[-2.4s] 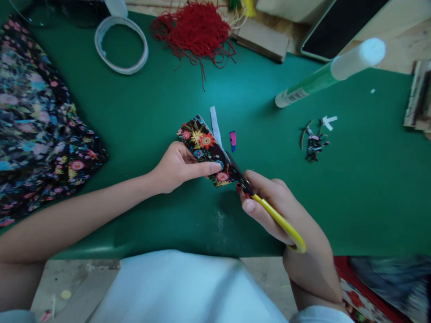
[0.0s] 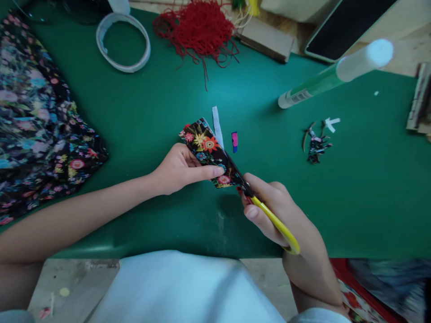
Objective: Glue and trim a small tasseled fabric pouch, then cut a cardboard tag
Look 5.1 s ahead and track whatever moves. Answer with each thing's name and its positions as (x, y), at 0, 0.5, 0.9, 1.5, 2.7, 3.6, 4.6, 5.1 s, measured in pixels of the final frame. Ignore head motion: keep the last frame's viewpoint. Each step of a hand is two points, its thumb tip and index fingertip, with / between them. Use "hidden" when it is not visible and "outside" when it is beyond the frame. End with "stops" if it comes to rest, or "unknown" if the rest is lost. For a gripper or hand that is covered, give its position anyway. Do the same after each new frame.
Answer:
floral fabric pouch with red tassel: (209, 154) (209, 154) (210, 155) (214, 158) (211, 154) (217, 166) stops
scissors with yellow and red handles: (250, 193) (250, 193) (250, 193) (281, 184) (251, 196) (249, 195) stops
left hand: (231, 173)/(224, 171) (231, 172)/(223, 171) (231, 173)/(225, 170) (233, 182)/(224, 173) (212, 142)/(204, 139) (224, 160)/(220, 159) stops
right hand: (239, 209)/(246, 203) (240, 208)/(244, 203) (234, 207)/(250, 203) (257, 205)/(263, 189) (227, 217)/(257, 201) (233, 208)/(250, 202) (239, 206)/(239, 203) (239, 205)/(233, 202)

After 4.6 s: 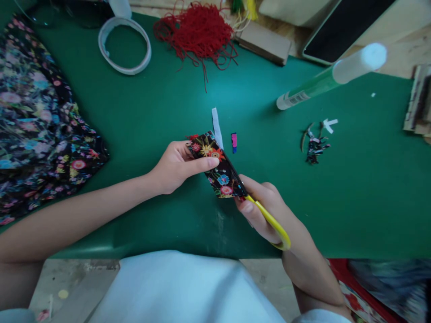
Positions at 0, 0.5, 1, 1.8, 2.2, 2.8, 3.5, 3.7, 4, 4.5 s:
floral fabric pouch with red tassel: (215, 166) (216, 167) (215, 165) (218, 170) (218, 173) (216, 167) (219, 178) (218, 180) stops
scissors with yellow and red handles: (246, 195) (246, 195) (246, 194) (265, 196) (262, 203) (252, 196) (245, 195) stops
left hand: (223, 161)/(217, 160) (222, 160)/(217, 161) (226, 160)/(218, 159) (227, 170)/(223, 161) (224, 158)/(213, 151) (222, 145)/(207, 143) (230, 162)/(215, 163) (232, 164)/(216, 169) stops
right hand: (238, 205)/(238, 203) (238, 204)/(232, 202) (235, 205)/(241, 202) (227, 190)/(258, 197) (231, 206)/(260, 203) (237, 210)/(259, 202) (226, 205)/(244, 203) (223, 205)/(243, 203) (231, 204)/(235, 204) (231, 201)/(235, 205)

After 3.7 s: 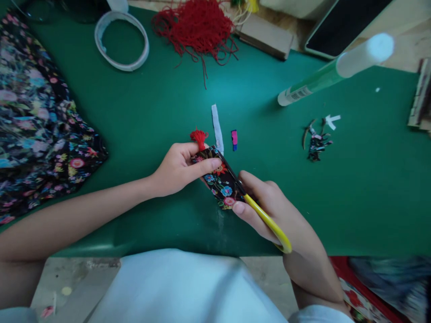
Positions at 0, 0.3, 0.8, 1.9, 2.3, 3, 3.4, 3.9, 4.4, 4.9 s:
floral fabric pouch with red tassel: (218, 178) (217, 178) (217, 179) (219, 179) (220, 184) stops
left hand: (233, 161)/(216, 166) (230, 160)/(216, 166) (230, 160)/(217, 168) (223, 154)/(212, 167) (228, 159)/(218, 174) (228, 159)/(215, 175) (230, 164)/(217, 177) (230, 168)/(223, 169) (235, 169)/(220, 169) (236, 171)/(219, 173)
right hand: (223, 203)/(244, 201) (232, 202)/(235, 202) (231, 199)/(235, 203) (234, 200)/(232, 202) (238, 207)/(234, 202) (248, 204)/(224, 204) (249, 196)/(233, 197) (237, 210)/(229, 188) (240, 227)/(242, 203) (230, 227)/(241, 203)

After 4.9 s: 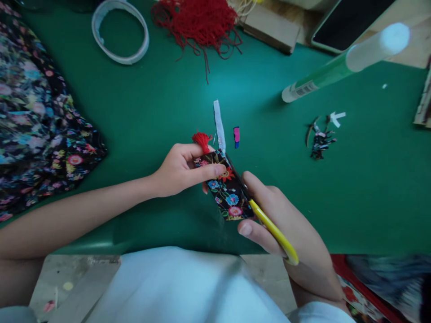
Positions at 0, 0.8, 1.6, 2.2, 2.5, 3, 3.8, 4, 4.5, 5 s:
floral fabric pouch with red tassel: (224, 186) (223, 183) (223, 182) (224, 184) (226, 183) (225, 181) (221, 176) (221, 176) (224, 175) (226, 164)
scissors with yellow and red handles: (249, 197) (248, 197) (249, 196) (251, 191) (254, 194) (282, 176) (300, 190) (296, 189) (296, 190) (308, 199)
left hand: (240, 169)/(221, 171) (237, 168)/(221, 171) (232, 166)/(220, 170) (233, 168)/(221, 171) (234, 170)/(223, 172) (226, 161)/(227, 158) (225, 174)/(228, 163) (226, 180)/(227, 164) (218, 153)/(218, 137) (230, 189)/(225, 188)
right hand: (233, 226)/(244, 202) (233, 217)/(237, 201) (241, 212)/(234, 202) (256, 213)/(239, 201) (262, 226)/(232, 192) (268, 188)/(255, 177) (246, 189)/(267, 186) (243, 190)/(262, 184) (244, 187)/(263, 183) (249, 189)/(272, 185)

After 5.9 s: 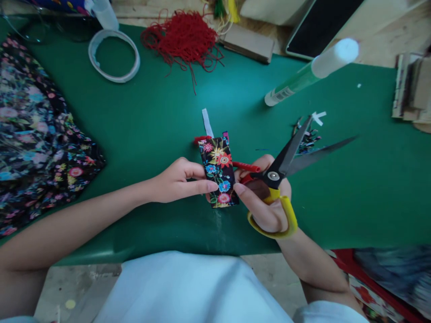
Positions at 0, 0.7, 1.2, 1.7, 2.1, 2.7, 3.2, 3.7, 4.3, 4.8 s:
floral fabric pouch with red tassel: (219, 172) (222, 174) (222, 176) (210, 178) (197, 186) (203, 184) (205, 183) (205, 177) (207, 182) (207, 182)
scissors with yellow and red handles: (273, 179) (275, 181) (276, 175) (269, 183) (258, 183) (263, 163) (271, 168) (265, 173) (267, 186) (268, 188)
left hand: (222, 188)/(210, 197) (225, 190)/(204, 204) (218, 205)/(209, 203) (221, 194)/(221, 194) (211, 196)/(219, 196) (217, 194)/(222, 188) (214, 192)/(213, 191) (219, 191)/(219, 184) (220, 213)/(215, 189) (221, 216)/(214, 188)
right hand: (232, 181)/(249, 177) (232, 184)/(250, 180) (235, 184)/(250, 178) (236, 194)/(249, 186) (227, 196)/(244, 186) (232, 183)/(245, 172) (232, 185)/(250, 172) (232, 181)/(247, 178) (227, 192)/(244, 186) (226, 194)/(247, 186)

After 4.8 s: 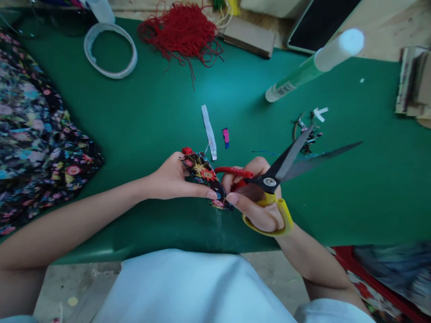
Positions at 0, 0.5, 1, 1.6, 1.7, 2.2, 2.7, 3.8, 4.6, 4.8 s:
floral fabric pouch with red tassel: (207, 179) (207, 174) (196, 154) (197, 155) (196, 155) (196, 155) (196, 153) (206, 166) (207, 165) (206, 162)
scissors with yellow and red handles: (269, 185) (267, 178) (248, 186) (242, 192) (241, 191) (241, 191) (240, 190) (252, 178) (271, 158) (252, 151)
left hand: (221, 213)/(214, 186) (222, 201)/(209, 179) (213, 166)/(204, 160) (213, 166)/(205, 162) (214, 166)/(205, 161) (214, 166)/(205, 162) (211, 164)/(205, 161) (227, 187)/(215, 174) (220, 171)/(215, 169) (205, 149)/(206, 169)
right hand: (226, 192)/(247, 183) (230, 189)/(245, 180) (227, 211)/(251, 189) (227, 214)/(244, 200) (227, 213)/(244, 200) (226, 208)/(241, 201) (231, 205)/(240, 201) (214, 185)/(249, 184) (235, 159)/(265, 166) (236, 157)/(265, 159)

